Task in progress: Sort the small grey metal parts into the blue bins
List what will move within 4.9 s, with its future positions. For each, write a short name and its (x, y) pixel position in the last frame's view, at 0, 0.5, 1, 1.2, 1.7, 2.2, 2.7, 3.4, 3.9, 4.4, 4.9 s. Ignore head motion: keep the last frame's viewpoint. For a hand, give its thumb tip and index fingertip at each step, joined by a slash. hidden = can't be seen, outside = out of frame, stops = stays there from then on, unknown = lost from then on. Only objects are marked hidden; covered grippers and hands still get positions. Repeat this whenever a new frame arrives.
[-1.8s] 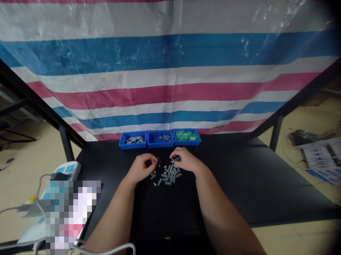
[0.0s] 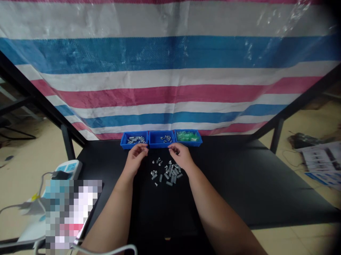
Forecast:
grey metal sleeve: (160, 178) (163, 176) (150, 150) (141, 148) hidden hidden hidden hidden hidden hidden hidden
left hand: (148, 150)/(147, 145) (161, 181)/(165, 173) (152, 154)/(151, 146) (141, 149)/(143, 145) (137, 148)/(136, 148) (146, 149)/(143, 138) (152, 169)/(157, 168) (162, 163)/(162, 161) (143, 147)/(142, 145) (144, 147)/(143, 146) (150, 152)/(151, 149)
right hand: (171, 149)/(168, 148) (172, 162)/(169, 161) (170, 151)/(169, 151) (168, 150)/(168, 151) (166, 148)/(167, 150) (166, 148)/(165, 142) (173, 170)/(168, 167) (163, 162)/(161, 161) (169, 161)/(168, 161) (165, 152)/(167, 154) (170, 152)/(168, 151)

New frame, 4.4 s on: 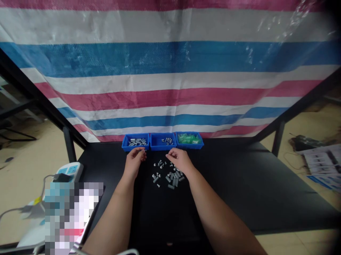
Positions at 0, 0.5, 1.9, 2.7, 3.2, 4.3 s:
left hand: (145, 149)/(144, 148) (152, 155)/(152, 152) (146, 153)/(144, 155) (147, 150)/(139, 140) (150, 161)/(150, 159) (167, 180)/(172, 179)
right hand: (167, 154)/(169, 157) (172, 154)/(169, 154) (170, 152)/(170, 153) (167, 152)/(166, 144) (170, 156)/(167, 155) (174, 152)/(172, 151)

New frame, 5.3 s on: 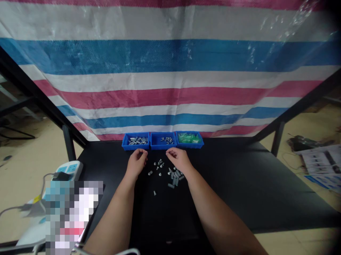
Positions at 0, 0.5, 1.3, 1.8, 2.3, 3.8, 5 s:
left hand: (149, 151)/(146, 153) (143, 147)/(140, 140) (156, 156)/(156, 152) (172, 177)/(176, 174) (172, 175)/(174, 173) (162, 163)/(163, 159) (160, 158)/(160, 158)
right hand: (167, 153)/(166, 154) (173, 149)/(170, 145) (181, 160)/(181, 157) (183, 156)/(181, 156) (180, 152)/(181, 152) (183, 165)/(180, 157) (179, 156)/(177, 153)

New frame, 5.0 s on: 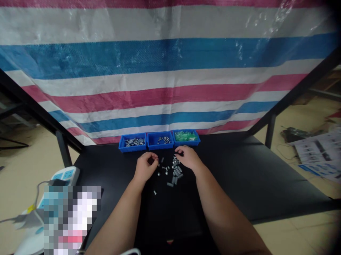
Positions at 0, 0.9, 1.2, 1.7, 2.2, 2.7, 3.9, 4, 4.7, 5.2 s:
grey metal sleeve: (157, 159) (146, 149) (139, 150) hidden hidden hidden hidden hidden hidden hidden
left hand: (158, 158)/(158, 158) (149, 151)/(146, 145) (139, 149)/(139, 146) (143, 147)/(141, 140) (164, 173)/(166, 170) (170, 186)/(171, 181) (140, 149)/(134, 139) (142, 150)/(140, 141) (176, 186)/(180, 178) (177, 186)/(178, 177)
right hand: (177, 155)/(175, 152) (170, 152)/(168, 152) (164, 152)/(164, 153) (165, 152)/(163, 144) (179, 159)/(174, 157) (177, 151)/(175, 150) (167, 151)/(165, 142) (170, 150)/(167, 146) (179, 161)/(175, 158) (176, 162)/(173, 159)

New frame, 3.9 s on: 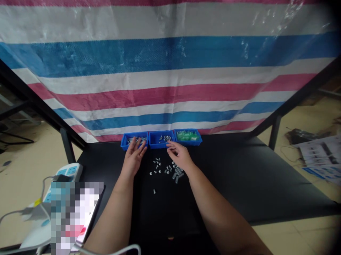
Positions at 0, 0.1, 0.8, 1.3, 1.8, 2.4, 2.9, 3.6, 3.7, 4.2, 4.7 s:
grey metal sleeve: hidden hidden (177, 178) (177, 177) (147, 148) hidden hidden hidden hidden hidden hidden
grey metal sleeve: hidden hidden hidden hidden hidden hidden hidden hidden hidden (174, 173) (161, 154)
left hand: (142, 147)/(137, 137) (144, 148)/(142, 139) (177, 185)/(181, 177) (178, 185)/(179, 176) (149, 149)/(147, 145) (142, 145)/(142, 143) (146, 147)/(138, 135) (169, 168)/(173, 165) (168, 167)/(171, 164) (176, 180)/(178, 170) (162, 157)/(160, 151)
right hand: (168, 150)/(167, 141) (171, 149)/(169, 145) (180, 160)/(176, 157) (177, 161)/(175, 159) (175, 152)/(176, 152) (168, 147)/(169, 135) (179, 148)/(178, 147) (179, 156)/(178, 156) (179, 154)/(178, 154) (184, 156)/(182, 156) (177, 149)/(176, 148)

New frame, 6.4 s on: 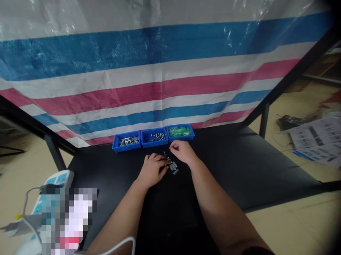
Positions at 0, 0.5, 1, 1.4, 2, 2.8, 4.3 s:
left hand: (168, 167)/(172, 163) (163, 164)/(164, 163) (138, 146)/(138, 148) (134, 146)/(134, 147) (156, 158)/(157, 155) (164, 162)/(164, 162) (169, 167)/(174, 161)
right hand: (171, 148)/(171, 149) (171, 145)/(171, 146) (163, 148)/(163, 149) (163, 148)/(162, 147) (168, 154)/(167, 154) (172, 141)/(172, 141) (174, 153)/(173, 152)

